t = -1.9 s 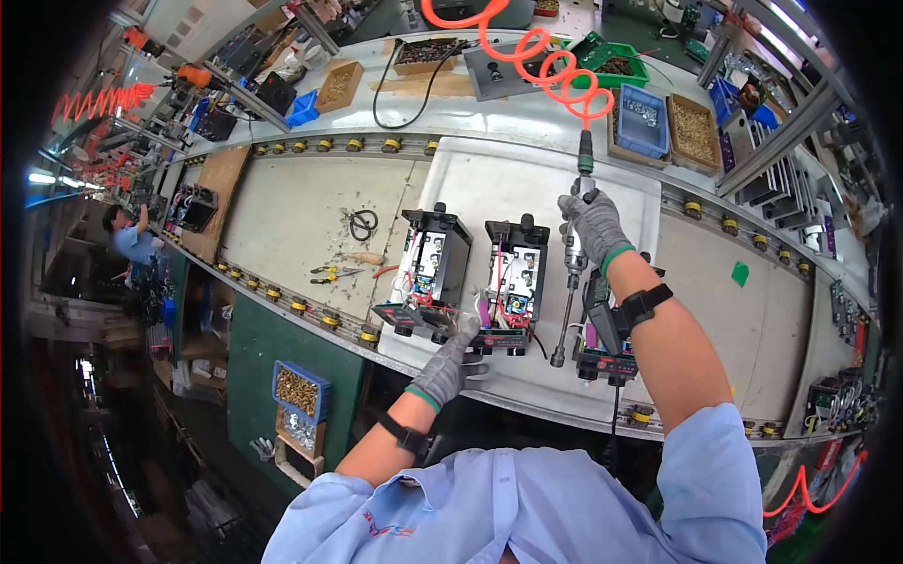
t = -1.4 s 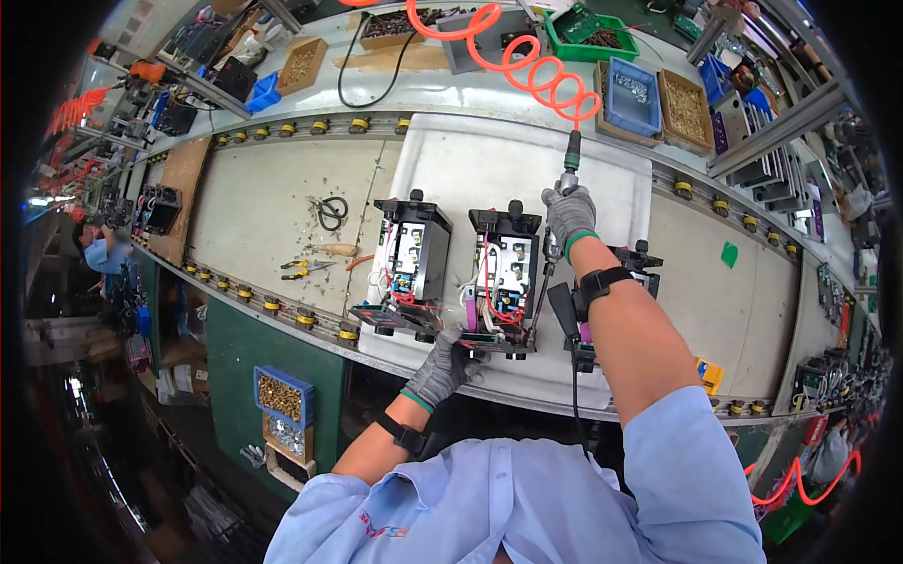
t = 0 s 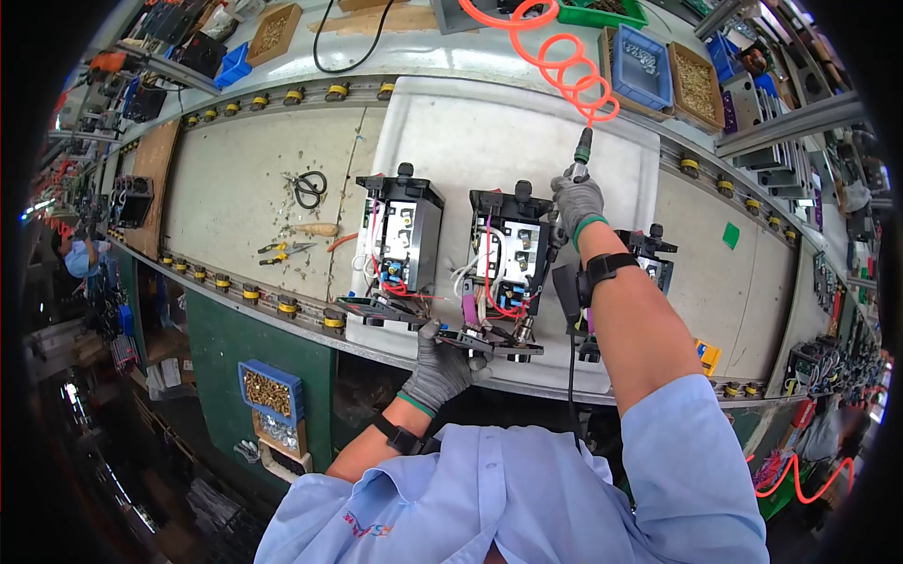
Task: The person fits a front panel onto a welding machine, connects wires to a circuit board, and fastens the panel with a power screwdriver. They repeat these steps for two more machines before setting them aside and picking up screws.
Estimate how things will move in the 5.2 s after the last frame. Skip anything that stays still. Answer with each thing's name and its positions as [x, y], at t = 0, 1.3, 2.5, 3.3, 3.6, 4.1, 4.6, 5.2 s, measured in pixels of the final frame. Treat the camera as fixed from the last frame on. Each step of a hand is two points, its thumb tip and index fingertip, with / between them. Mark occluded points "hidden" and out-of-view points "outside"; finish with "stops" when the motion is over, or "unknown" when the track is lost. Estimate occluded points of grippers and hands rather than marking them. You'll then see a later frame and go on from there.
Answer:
pneumatic screwdriver: [562, 226] [562, 209] [689, 284] [667, 290] [666, 295] [661, 297] [654, 299] [637, 293]
black front panel with circuit board: [591, 348] [591, 348] [598, 359] [588, 359] [589, 368] [591, 357] [572, 365] [590, 363]
left hand: [433, 317]/[482, 326] [438, 317]/[484, 332] [611, 334]/[596, 345] [601, 347]/[592, 346] [611, 368]/[591, 335] [594, 334]/[585, 336] [548, 328]/[573, 358] [567, 323]/[584, 346]
right hand: [555, 183]/[562, 186] [560, 157]/[571, 153] [708, 249]/[707, 251] [682, 257]/[684, 260] [683, 261]/[683, 264] [683, 269]/[680, 271] [673, 265]/[671, 268] [650, 261]/[650, 263]

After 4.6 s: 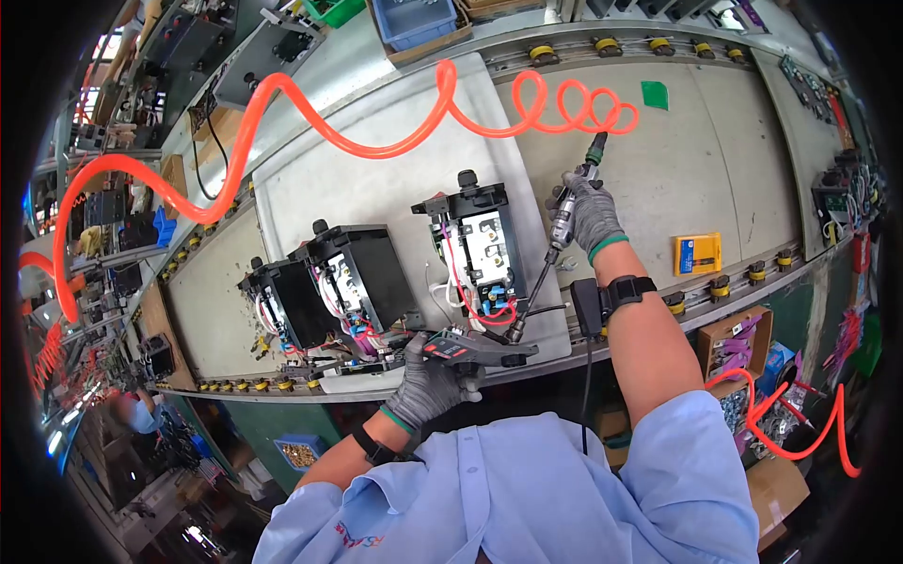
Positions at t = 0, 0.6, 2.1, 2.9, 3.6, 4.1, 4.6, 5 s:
pneumatic screwdriver: [563, 226] [555, 224] [496, 268] [120, 419] [116, 373] [68, 210] hidden hidden
left hand: [413, 329]/[473, 342] [427, 316]/[473, 327] [427, 365]/[460, 365] [133, 437]/[149, 424] [126, 386]/[134, 349] [238, 420]/[249, 409] [242, 421]/[258, 405] [308, 443]/[331, 420]
right hand: [562, 175]/[567, 178] [548, 182]/[554, 183] [399, 194]/[447, 143] [87, 403]/[97, 388] [89, 376]/[93, 356] unknown

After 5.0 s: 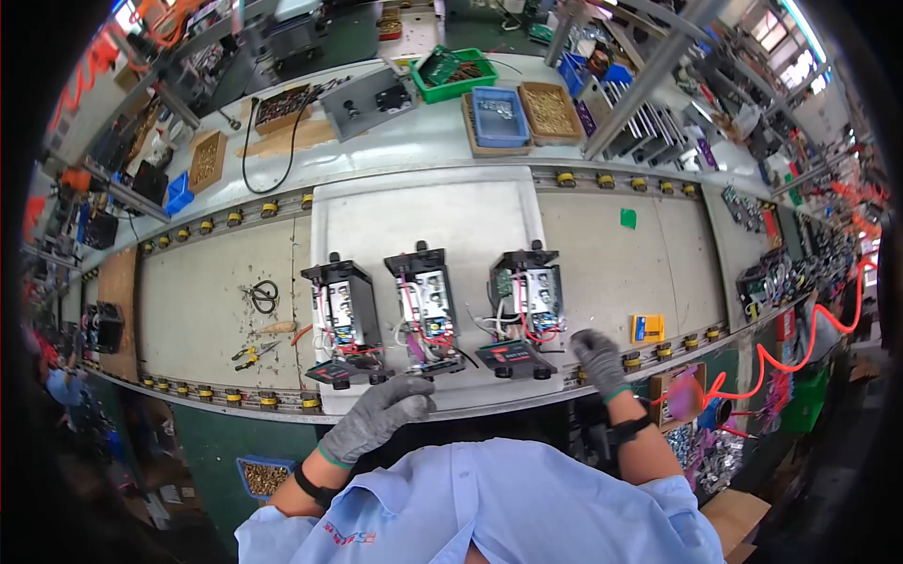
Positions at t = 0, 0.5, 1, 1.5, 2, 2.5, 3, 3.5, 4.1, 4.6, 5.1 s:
black front panel with circuit board: [514, 357] [518, 358] [520, 358] [512, 366] [516, 371] [517, 378] [517, 377] [516, 374] [517, 378] [516, 368] [512, 368]
left hand: [422, 402]/[429, 392] [494, 345]/[503, 370] [518, 354]/[504, 358] [512, 364]/[490, 350] [517, 372]/[496, 354] [518, 375]/[491, 351] [517, 376]/[490, 351] [517, 375]/[490, 347] [516, 378]/[490, 353] [520, 366]/[495, 346] [507, 360]/[494, 357]
right hand: [573, 340]/[577, 335] [581, 358]/[579, 352] [582, 364]/[575, 350] [510, 352]/[509, 340] [521, 348]/[516, 347] [519, 358]/[514, 353] [519, 358]/[508, 352] [522, 347]/[516, 341] [508, 359]/[507, 355] [501, 332]/[501, 326] [532, 356]/[533, 356]

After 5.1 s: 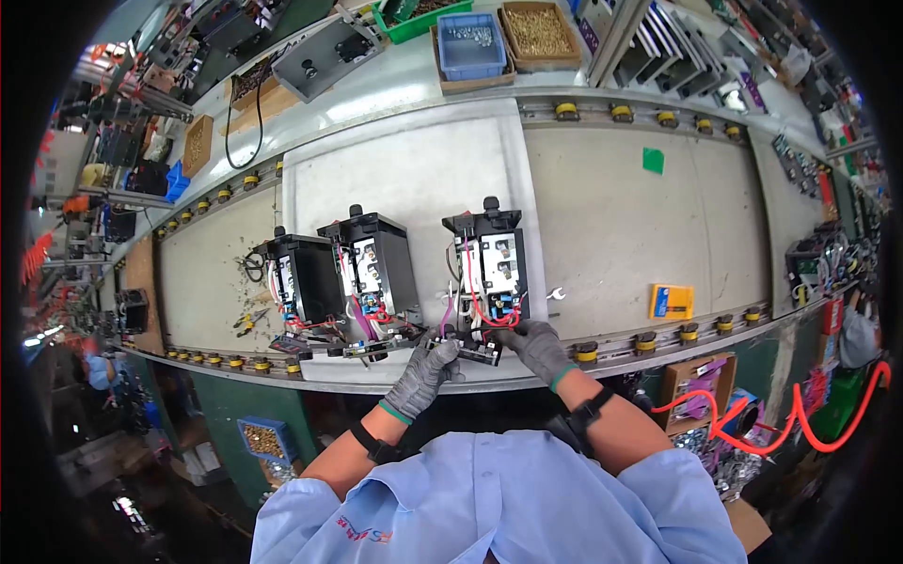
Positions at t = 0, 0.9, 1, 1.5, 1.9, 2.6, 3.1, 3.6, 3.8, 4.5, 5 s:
black front panel with circuit board: [471, 351] [473, 354] [473, 354] [474, 353] [475, 353] [473, 356] [476, 357] [473, 357] [470, 356] [485, 328] [485, 328]
open black welding machine: [491, 266] [491, 266] [491, 266] [491, 266] [491, 266] [491, 266] [491, 266] [491, 266] [489, 267] [503, 237] [503, 237]
left hand: [454, 345]/[453, 335] [457, 349]/[447, 333] [458, 348]/[448, 333] [458, 348]/[448, 333] [458, 349]/[446, 332] [459, 352]/[449, 332] [459, 349]/[447, 330] [463, 350]/[456, 335] [465, 350]/[459, 333] [400, 390]/[399, 378] [344, 401]/[352, 382]
right hand: [502, 336]/[508, 333] [512, 347]/[515, 355] [518, 356]/[525, 358] [517, 358]/[526, 365] [504, 335]/[513, 349] [493, 343]/[502, 345] [499, 373]/[509, 350] [540, 308]/[538, 291] [513, 248]/[521, 248] [429, 392]/[423, 376] [435, 358]/[431, 344]

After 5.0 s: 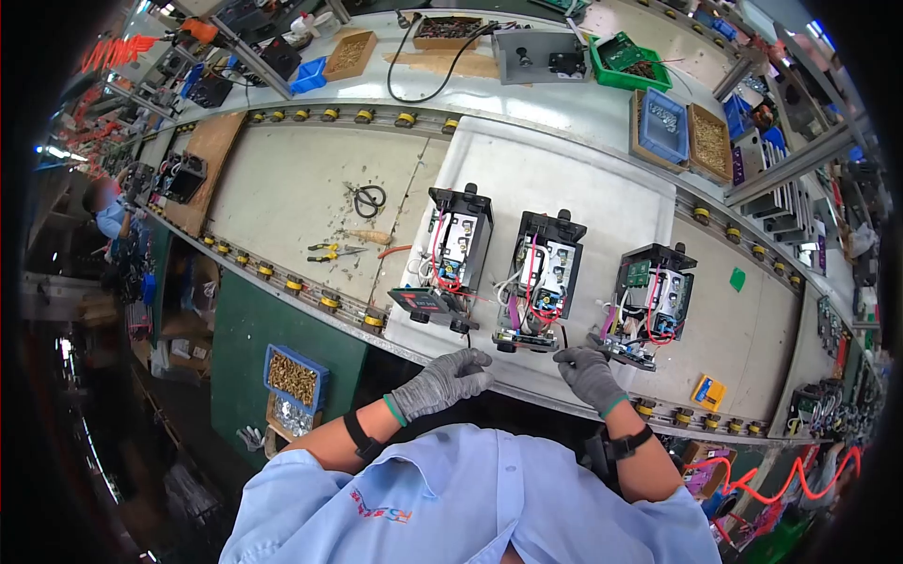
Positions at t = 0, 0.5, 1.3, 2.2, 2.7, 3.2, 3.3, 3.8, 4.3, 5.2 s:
black front panel with circuit board: [525, 340] [522, 340] [516, 340] [519, 358] stops
left hand: [491, 381]/[490, 364] [556, 352]/[545, 337] [515, 310]/[512, 332] [510, 357]/[492, 336] [511, 356]/[497, 334] [510, 353]/[497, 333] [505, 343]/[491, 331] stops
right hand: [560, 368]/[558, 355] [561, 344]/[549, 340] [526, 327]/[523, 316] [520, 332]/[508, 322] [521, 330]/[515, 323] [518, 335]/[515, 328] [513, 315]/[507, 304] [563, 350]/[556, 349] [549, 334]/[557, 336] [548, 335]/[546, 348]

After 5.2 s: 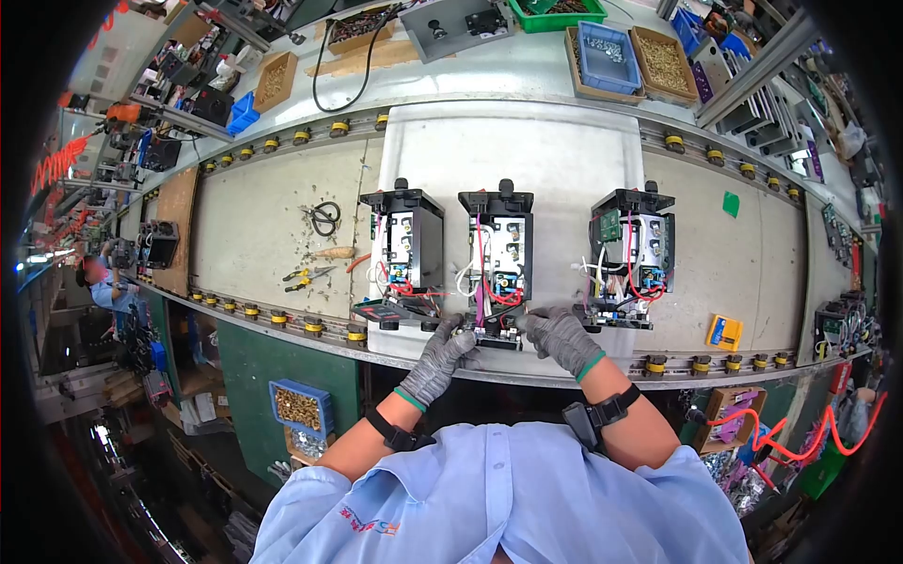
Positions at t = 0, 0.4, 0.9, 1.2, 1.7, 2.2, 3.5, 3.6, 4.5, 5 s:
right hand: [519, 318]/[522, 330] [531, 312]/[540, 315] [529, 324]/[529, 337] [530, 339]/[539, 339] [526, 323]/[528, 313] [521, 325]/[529, 310] [520, 321]/[521, 316] [519, 321]/[523, 315] [518, 322]/[520, 318] [519, 323]/[525, 324]

